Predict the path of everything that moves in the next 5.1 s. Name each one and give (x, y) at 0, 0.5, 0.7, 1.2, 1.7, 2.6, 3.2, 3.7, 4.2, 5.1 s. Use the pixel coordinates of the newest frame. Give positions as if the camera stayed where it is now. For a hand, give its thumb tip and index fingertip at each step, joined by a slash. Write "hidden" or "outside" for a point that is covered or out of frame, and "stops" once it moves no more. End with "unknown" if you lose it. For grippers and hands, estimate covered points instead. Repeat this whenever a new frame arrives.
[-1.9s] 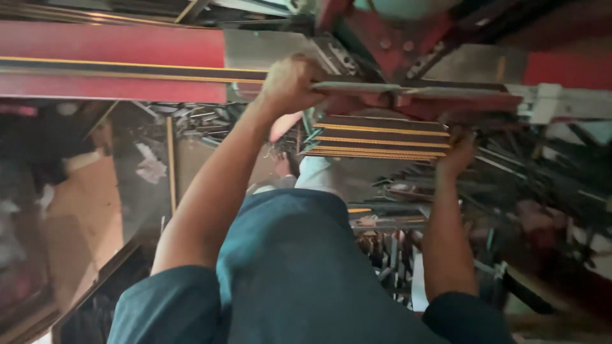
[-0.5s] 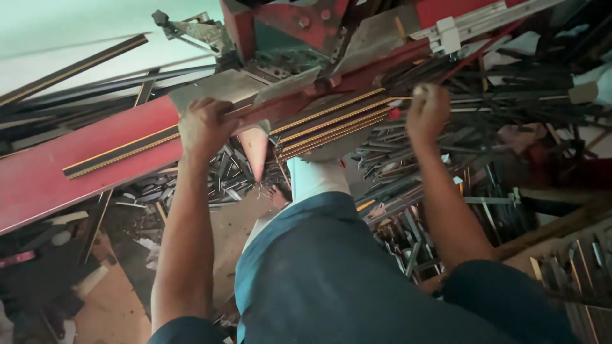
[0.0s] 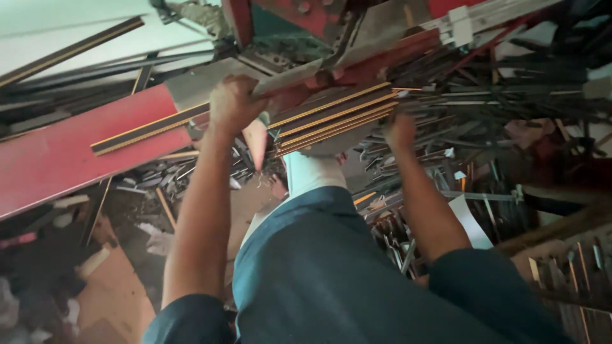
bunch of short black-and-gold frame pieces: (335, 118) (335, 118) (335, 118) (335, 118) (335, 118) (335, 118) (335, 118) (335, 118) (335, 118) (265, 95)
black-and-gold moulding strip: (234, 103) (261, 92) (259, 89) (260, 90) (267, 95) hidden hidden hidden hidden hidden
lever with red ball knob: (400, 124) (392, 135) (387, 139) (392, 128) (399, 103) (331, 83) stops
right hand: (387, 118)/(389, 119) (381, 124)/(384, 128) (379, 126)/(381, 132) (377, 119)/(382, 115) (388, 91)/(384, 93) (393, 195)/(396, 172) (443, 210)/(443, 201) (509, 183)/(522, 180) (380, 1)/outside (259, 99)/(258, 66)

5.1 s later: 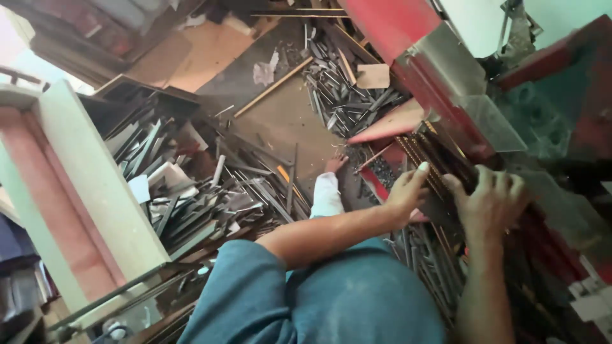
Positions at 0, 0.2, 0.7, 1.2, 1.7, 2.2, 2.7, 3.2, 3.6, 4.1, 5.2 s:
bunch of short black-and-gold frame pieces: (446, 177) (446, 171) (426, 178) (426, 183) (399, 194) (320, 182) (201, 93) (135, 37) outside outside outside
left hand: (421, 166)/(426, 171) (431, 166)/(432, 170) (415, 175)/(416, 175) (416, 178)/(409, 173) (404, 185)/(409, 182) (314, 184)/(325, 174) (207, 116)/(210, 95) (143, 53)/(147, 39) outside outside outside
right hand: (445, 176)/(479, 170) (432, 182)/(471, 168) (408, 195)/(447, 162) (409, 196)/(449, 166) (393, 208)/(427, 170) (313, 207)/(332, 166) (209, 138)/(220, 113) (157, 83)/(161, 48) outside outside outside

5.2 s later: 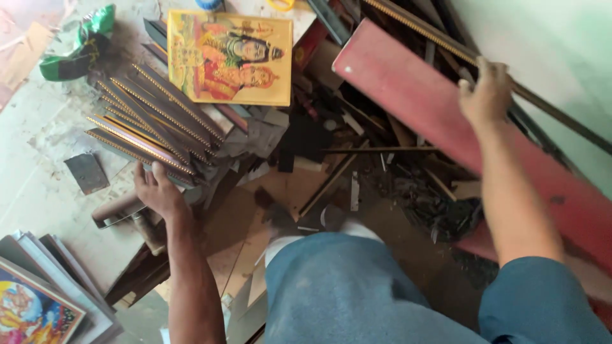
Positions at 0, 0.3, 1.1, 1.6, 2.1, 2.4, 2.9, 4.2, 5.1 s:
long black-and-gold moulding strip: (488, 69) (470, 47) (486, 50) (448, 114) (474, 162) (479, 140) (533, 198) (513, 319) outside
left hand: (159, 163)/(140, 159) (195, 151)/(182, 140) (234, 170)/(236, 158) (295, 145)/(300, 136) (429, 202)/(450, 193) (485, 193)/(522, 181) (513, 198)/(523, 185) (525, 341)/(531, 338) outside
right hand: (461, 82)/(478, 61) (480, 86)/(502, 64) (482, 70)/(500, 63) (427, 118)/(452, 103) (386, 248)/(405, 244) (302, 313)/(310, 314) (316, 285)/(320, 287) outside outside

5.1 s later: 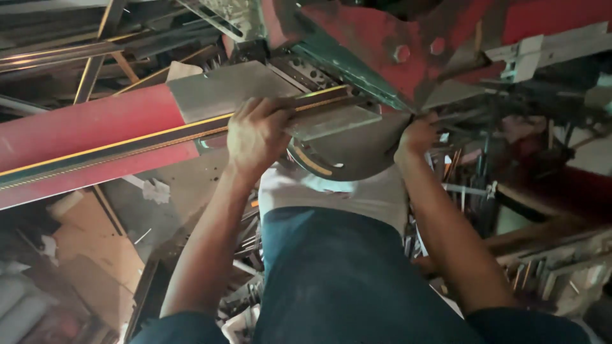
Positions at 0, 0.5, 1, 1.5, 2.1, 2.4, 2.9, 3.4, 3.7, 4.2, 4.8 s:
long black-and-gold moulding strip: (163, 140) (173, 136) (164, 138) (173, 141) (165, 179) (191, 181) (215, 158) (194, 150) (198, 147) (195, 150) (220, 143)
lever with red ball knob: (423, 130) (423, 140) (419, 141) (415, 143) (436, 124) (427, 120) (428, 119) (419, 135) (416, 143) (415, 141) (427, 113)
left hand: (287, 122)/(290, 114) (288, 123)/(294, 111) (294, 128)/(295, 114) (301, 129)/(307, 116) (252, 154)/(251, 138) (270, 149)/(269, 129) (289, 131)/(289, 115) (297, 123)/(294, 108) (298, 121)/(297, 112) (296, 124)/(296, 113) (292, 125)/(294, 115)
right hand: (433, 112)/(420, 110) (427, 119)/(425, 114) (429, 122)/(425, 120) (432, 116)/(420, 119) (431, 102)/(418, 96) (421, 95)/(422, 99) (419, 95)/(425, 101) (409, 116)/(407, 131) (410, 120)/(408, 134) (407, 121)/(409, 129) (414, 91)/(412, 98)

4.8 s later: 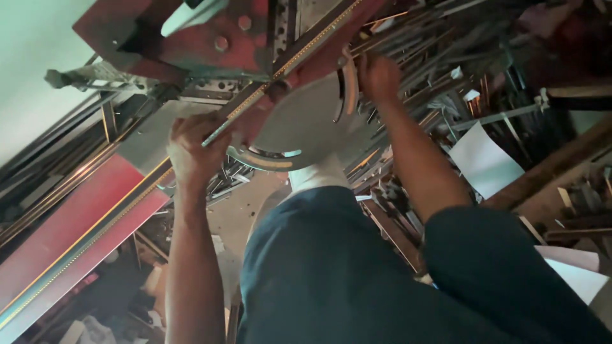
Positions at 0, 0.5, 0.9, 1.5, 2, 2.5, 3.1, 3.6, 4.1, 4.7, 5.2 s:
long black-and-gold moulding strip: (163, 171) (155, 176) (118, 212) (134, 238) (149, 228) (134, 232) (128, 225) (164, 182) (163, 178) (147, 206) (134, 217)
short black-and-gold frame piece: hidden hidden (367, 29) (321, 126) (328, 122) (319, 123) (315, 135) stops
lever with red ball knob: (384, 75) (386, 84) (386, 84) (386, 84) (386, 84) (386, 84) (398, 87) (398, 112) (404, 98) (404, 86) (389, 85)
left hand: (227, 135)/(224, 126) (233, 134)/(232, 125) (240, 132)/(231, 121) (212, 172)/(200, 162) (241, 141)/(230, 131) (232, 143)/(210, 128) (244, 137)/(235, 120) (243, 139)/(239, 127) (243, 139)/(239, 125) (242, 143)/(238, 132) (245, 138)/(231, 123)

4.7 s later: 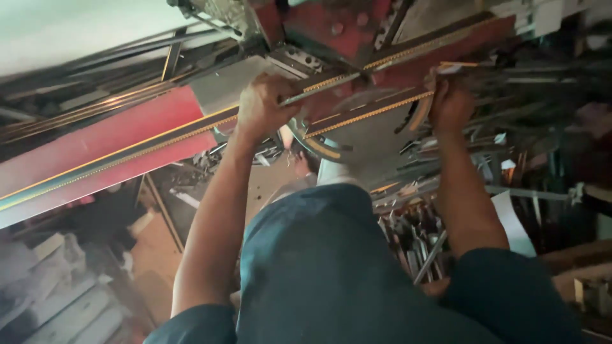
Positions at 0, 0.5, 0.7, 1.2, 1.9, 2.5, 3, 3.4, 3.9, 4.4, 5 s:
long black-and-gold moulding strip: (191, 129) (174, 136) (191, 133) (195, 140) (191, 140) (208, 126) (212, 118) (215, 119) (212, 119) (201, 120) (167, 166)
lever with red ball knob: (455, 101) (441, 97) (441, 97) (441, 97) (441, 97) (441, 97) (435, 126) (436, 131) (443, 115) (454, 102) (437, 116)
left hand: (297, 101)/(297, 89) (299, 100)/(291, 80) (300, 99)/(294, 80) (302, 98)/(294, 78) (297, 104)/(292, 83) (299, 98)/(298, 82) (302, 95)/(301, 82) (297, 102)/(297, 86) (297, 99)/(298, 82) (301, 100)/(301, 89) (313, 107)/(308, 94)

